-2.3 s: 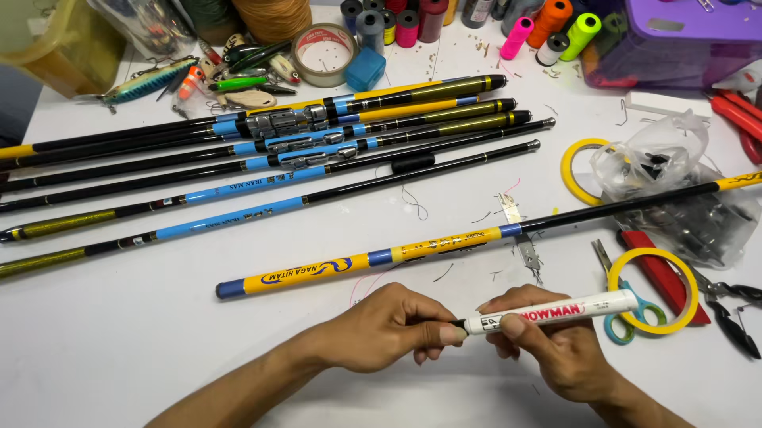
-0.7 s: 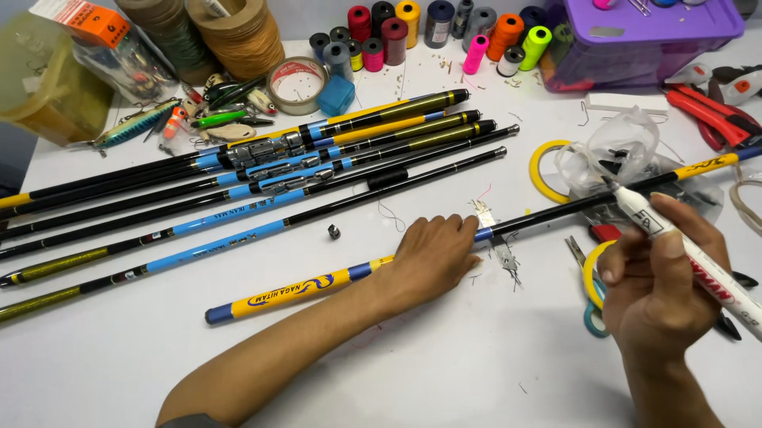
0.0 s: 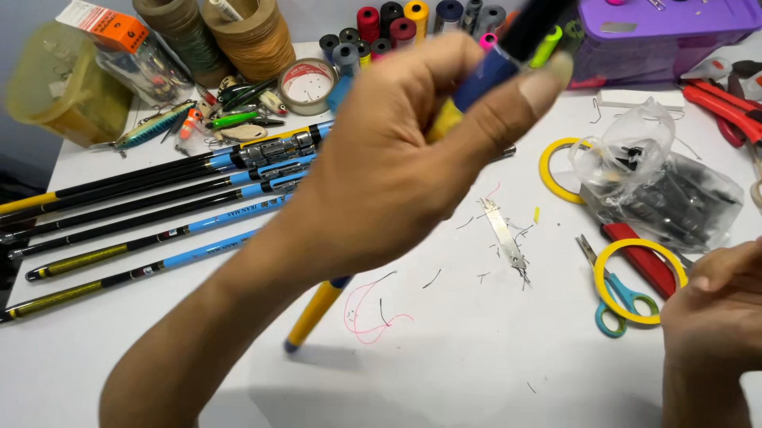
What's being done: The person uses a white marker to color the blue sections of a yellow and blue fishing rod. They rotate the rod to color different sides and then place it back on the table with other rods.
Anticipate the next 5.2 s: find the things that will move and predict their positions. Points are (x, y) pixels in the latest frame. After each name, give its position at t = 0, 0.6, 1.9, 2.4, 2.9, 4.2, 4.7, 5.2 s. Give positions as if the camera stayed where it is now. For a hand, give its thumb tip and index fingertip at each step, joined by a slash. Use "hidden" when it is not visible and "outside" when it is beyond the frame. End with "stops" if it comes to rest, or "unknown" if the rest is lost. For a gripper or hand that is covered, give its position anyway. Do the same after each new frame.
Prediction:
white Snowman marker: (616, 275) (544, 287) (528, 234) (520, 252) (524, 239) (519, 254) (509, 256) (506, 257)
yellow, blue and black fishing rod: (482, 81) (85, 267) (312, 280) (322, 286) (328, 276) (331, 285) stops
left hand: (554, 84)/(503, 134) (36, 198)/(119, 256) (294, 297)/(294, 283) (301, 305)/(298, 298) (315, 290)/(311, 279) (316, 301)/(318, 289) stops
right hand: outside/(741, 244) (476, 323)/(519, 277) (493, 248)/(501, 219) (478, 231)/(464, 212) (471, 243)/(463, 234) (463, 257)/(455, 252) (452, 256)/(448, 253) (449, 253)/(446, 253)

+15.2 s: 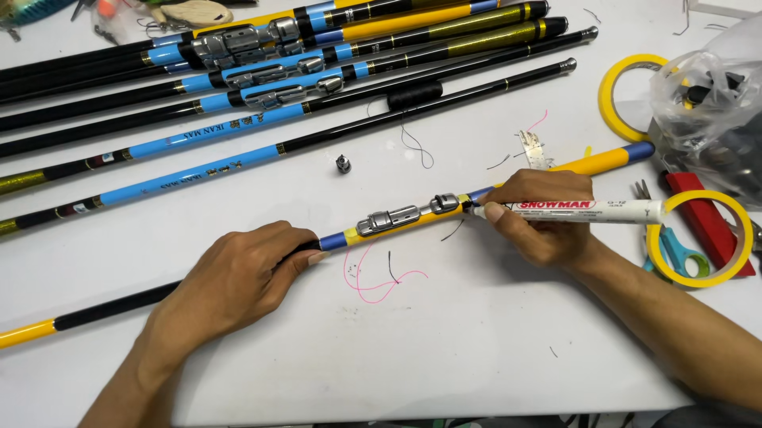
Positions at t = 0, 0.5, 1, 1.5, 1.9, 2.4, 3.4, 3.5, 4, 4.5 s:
right hand: (489, 203)/(483, 207) (499, 195)/(489, 196) (492, 195)/(483, 196) (490, 194)/(482, 197) (492, 194)/(486, 198) (500, 192)/(490, 197) (501, 197)/(495, 203) (501, 194)/(494, 200) stops

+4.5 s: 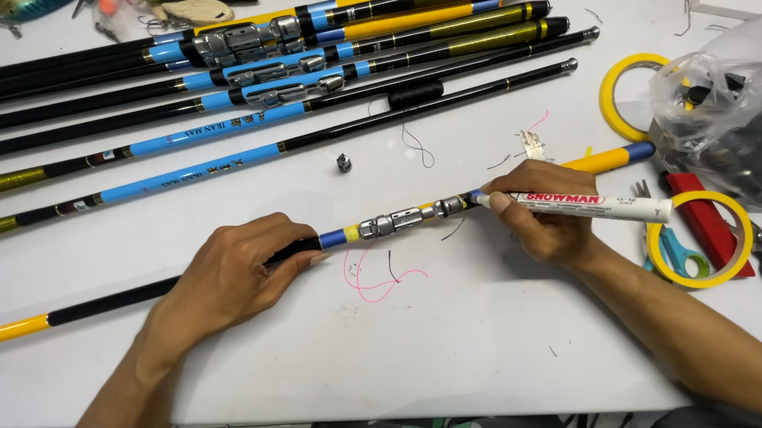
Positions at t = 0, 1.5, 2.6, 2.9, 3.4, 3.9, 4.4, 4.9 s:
white Snowman marker: (570, 204) (571, 205) (571, 201) (567, 202) (575, 203) (586, 200) (579, 204) (580, 202)

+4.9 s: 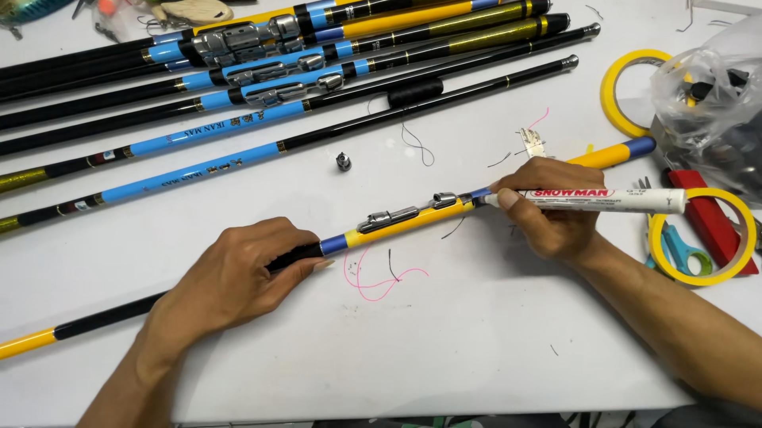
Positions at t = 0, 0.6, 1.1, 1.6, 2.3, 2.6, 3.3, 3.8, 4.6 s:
white Snowman marker: (580, 200) (579, 201) (575, 203) (570, 205) (567, 207) (567, 208) (567, 208) (568, 208) (574, 201)

